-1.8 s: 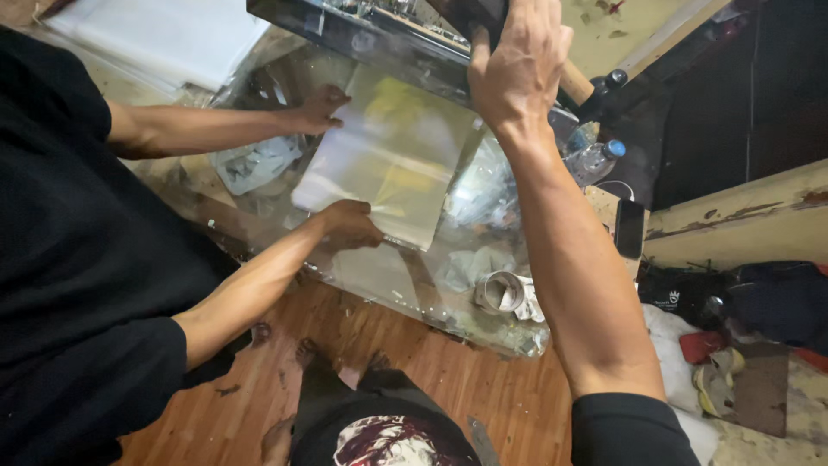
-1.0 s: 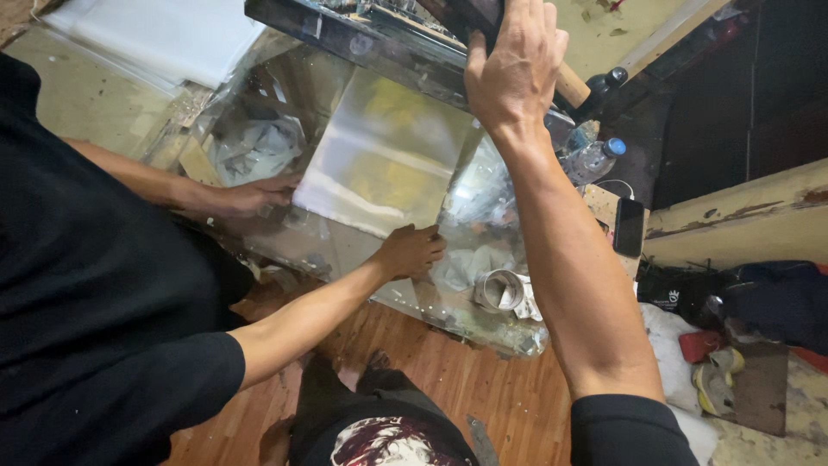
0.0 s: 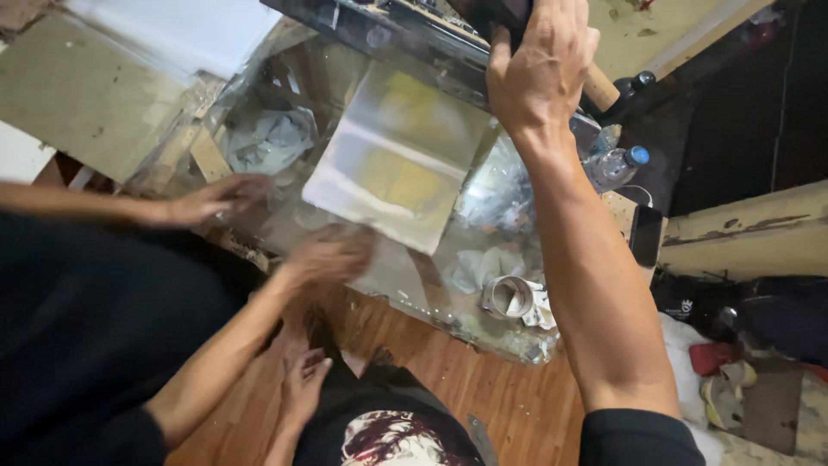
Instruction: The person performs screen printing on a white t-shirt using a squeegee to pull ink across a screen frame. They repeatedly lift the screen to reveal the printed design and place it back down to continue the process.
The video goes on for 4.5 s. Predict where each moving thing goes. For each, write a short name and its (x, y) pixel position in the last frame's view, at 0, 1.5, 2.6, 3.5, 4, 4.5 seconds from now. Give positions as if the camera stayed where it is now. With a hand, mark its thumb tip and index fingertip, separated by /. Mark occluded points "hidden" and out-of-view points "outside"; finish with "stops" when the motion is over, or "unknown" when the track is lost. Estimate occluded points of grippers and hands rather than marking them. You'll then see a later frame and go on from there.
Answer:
paint-splattered screen printing frame: (420, 32) (422, 8) (398, 61) (429, 143) (423, 135) (418, 124)
wooden squeegee: (524, 26) outside (460, 115) (408, 193) (432, 122) (431, 73)
left hand: (325, 364)/(321, 354) (349, 112)/(344, 123) (327, 182)/(323, 154) (333, 240)/(327, 244) (330, 230)/(312, 247) (328, 232)/(298, 243)
right hand: (502, 36)/(527, 1) (505, 39)/outside (473, 135)/(487, 112) (403, 216)/(406, 174) (428, 140)/(434, 105) (433, 91)/(436, 62)

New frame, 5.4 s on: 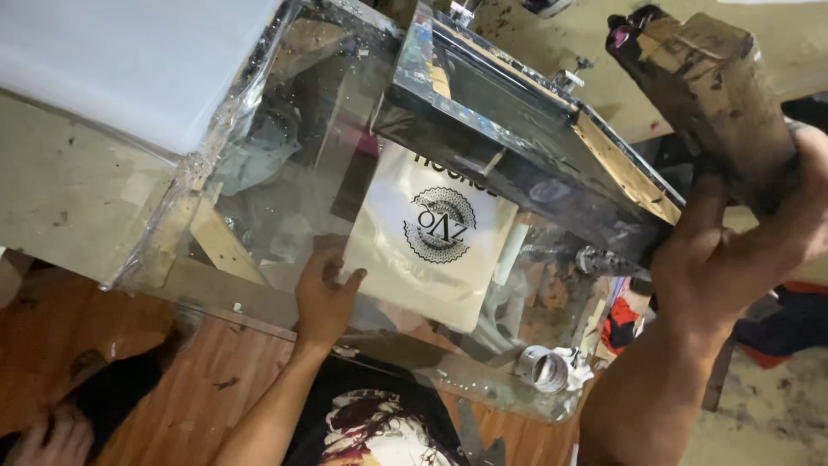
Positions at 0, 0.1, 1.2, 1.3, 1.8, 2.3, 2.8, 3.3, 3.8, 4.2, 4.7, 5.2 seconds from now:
paint-splattered screen printing frame: (524, 136) (526, 139) (496, 149) (489, 158) (467, 176) (446, 197) (452, 191) (463, 193) (464, 183) (456, 188) (469, 165) (516, 149)
wooden squeegee: (718, 110) (711, 109) (659, 154) (635, 191) (524, 251) (517, 84) (504, 104) (459, 274) (460, 244) (494, 127) (516, 247) (680, 149)
clear plastic bag: (433, 227) (436, 229) (299, 207) (276, 202) (251, 211) hidden hidden hidden hidden hidden hidden hidden
left hand: (361, 274)/(342, 252) (357, 263)/(353, 258) (201, 228)/(184, 216) (155, 235)/(128, 219) (391, 330)/(369, 305) (374, 321)/(351, 323) (372, 324)/(345, 318) (363, 322)/(350, 306) (365, 314)/(352, 306) (370, 311)/(355, 315) (393, 337)/(364, 307) (368, 278)/(346, 245)
right hand: (720, 179)/(791, 133) (715, 174)/(789, 132) (656, 211)/(716, 188) (638, 215)/(680, 219) (531, 264)/(541, 241) (513, 106)/(513, 68) (499, 122)/(496, 90) (456, 283)/(449, 258) (453, 262)/(453, 228) (482, 153)/(491, 106) (534, 259)/(542, 231) (683, 193)/(713, 187)

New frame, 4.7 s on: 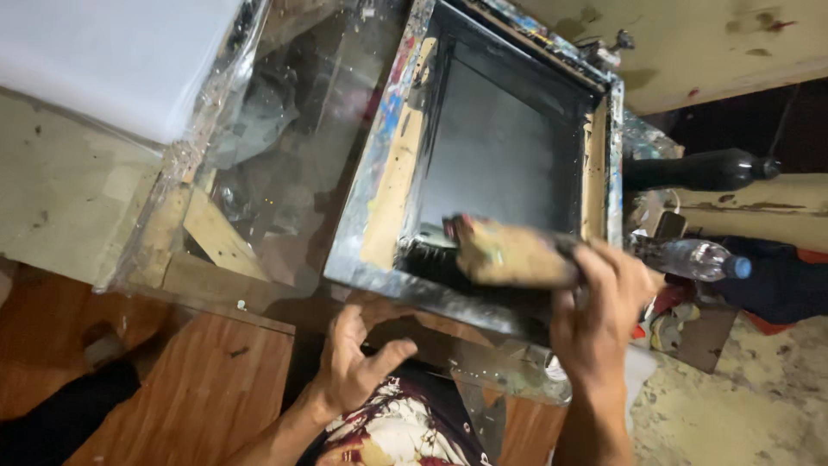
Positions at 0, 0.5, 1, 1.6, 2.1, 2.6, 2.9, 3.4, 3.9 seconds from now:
paint-splattered screen printing frame: (492, 162) (553, 156) (558, 133) (577, 152) (535, 177) (480, 174) (476, 172) (476, 171) (476, 180)
wooden squeegee: (543, 259) (763, 169) (770, 126) (741, 170) (591, 278) (490, 268) (515, 126) (475, 257) (484, 203)
clear plastic bag: (437, 253) (437, 253) (445, 223) (429, 240) (278, 210) (120, 306) hidden hidden hidden
left hand: (406, 348)/(373, 311) (377, 279)/(353, 243) (364, 261)/(354, 253) (333, 244)/(336, 236) (294, 317)/(241, 276) (383, 338)/(354, 320) (383, 329)/(351, 320) (368, 316)/(353, 297) (365, 321)/(356, 308)
right hand: (563, 273)/(575, 244) (757, 220)/(801, 220) (782, 209)/outside (765, 193)/(819, 177) (610, 293)/(633, 274) (492, 281)/(486, 241) (516, 149)/(517, 105) (476, 278)/(472, 236) (480, 228)/(485, 181)

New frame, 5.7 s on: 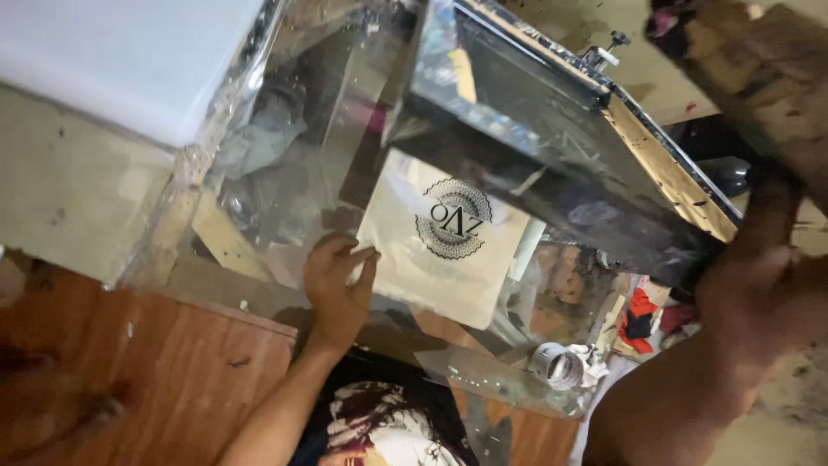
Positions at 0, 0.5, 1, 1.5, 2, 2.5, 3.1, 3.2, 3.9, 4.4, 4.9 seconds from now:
paint-splattered screen printing frame: hidden hidden (514, 162) (481, 176) (472, 183) (478, 179) (478, 178) (478, 180) (485, 159) (556, 147) (558, 139)
wooden squeegee: hidden hidden (592, 242) (515, 225) (524, 74) (469, 273) (478, 228) (482, 211) (520, 243) (759, 160) (763, 115)
clear plastic bag: (446, 230) (374, 245) (163, 151) (197, 160) (197, 160) (197, 160) hidden hidden hidden hidden hidden
clear plastic bag: hidden (438, 280) (438, 280) (438, 280) (438, 280) (438, 280) (438, 280) (438, 280) (438, 280) (438, 280) (444, 233)
left hand: (373, 253)/(373, 248) (248, 228)/(244, 225) (28, 225)/outside (380, 329)/(350, 317) (376, 324)/(345, 318) (371, 320)/(354, 303) (374, 309)/(360, 301) (376, 311)/(362, 302) (401, 349)/(386, 311) (377, 284)/(352, 240) (370, 253)/(371, 251)

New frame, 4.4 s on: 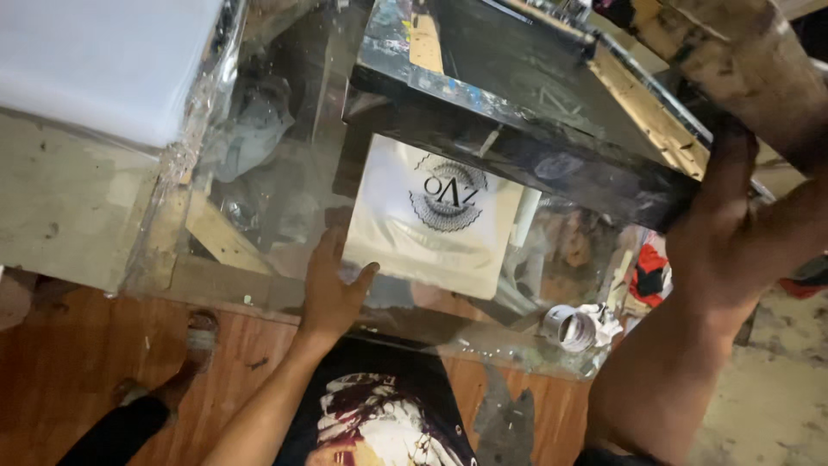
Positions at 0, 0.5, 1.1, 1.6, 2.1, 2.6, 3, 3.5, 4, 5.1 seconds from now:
paint-splattered screen printing frame: (537, 91) (538, 83) (553, 87) (506, 119) (474, 146) (465, 150) (468, 148) (469, 151) (458, 149) (453, 143)
wooden squeegee: (750, 71) (751, 22) (718, 88) (581, 214) (482, 256) (503, 68) (470, 222) (478, 179) (497, 78) (503, 46)
clear plastic bag: (437, 207) (438, 201) (430, 215) (251, 179) (158, 283) hidden hidden hidden hidden hidden
left hand: (376, 261)/(346, 221) (366, 232)/(366, 230) (355, 226)/(350, 219) (211, 266)/(140, 240) (390, 313)/(359, 302) (382, 297)/(354, 301) (376, 283)/(355, 274) (375, 295)/(356, 284) (378, 284)/(374, 284) (375, 283)/(375, 290)
right hand: (747, 121)/(806, 100) (765, 112)/(788, 65) (742, 113)/(807, 94) (618, 227)/(641, 215) (491, 269)/(482, 237) (501, 89)/(499, 48) (476, 241)/(467, 199) (476, 205)/(471, 163) (490, 113)/(495, 54) (485, 79)/(489, 23)

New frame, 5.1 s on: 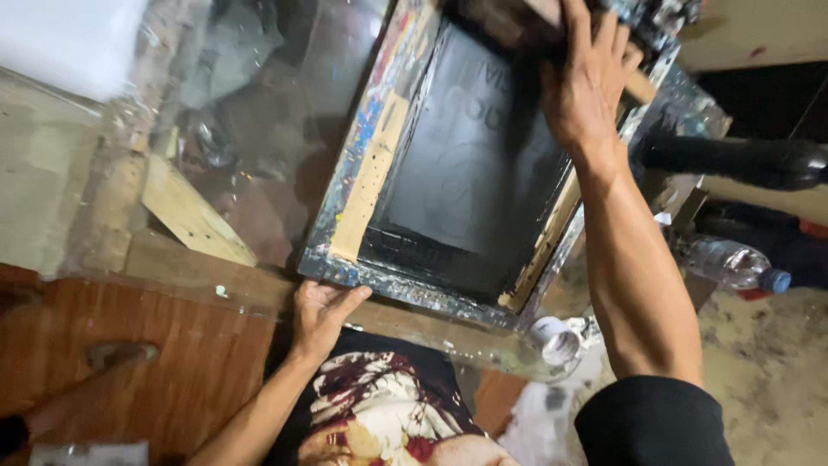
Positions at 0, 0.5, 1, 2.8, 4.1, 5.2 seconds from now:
paint-splattered screen printing frame: (481, 140) (556, 177) (662, 99) (636, 159) (487, 143) (495, 142)
wooden squeegee: (576, 36) (611, 340) outside (780, 251) (559, 50) (504, 175)
clear plastic bag: hidden hidden (463, 186) (186, 64) (109, 101) (109, 101)
left hand: (369, 290)/(367, 296) (436, 423)/(439, 341) (361, 262)/(335, 222) (3, 147)/outside (373, 308)/(345, 311) (374, 288)/(371, 285)
right hand: (541, 72)/(567, 1) (653, 340)/(694, 346) outside (768, 332)/(798, 347) (552, 78)/(555, 40) (490, 201)/(501, 156)

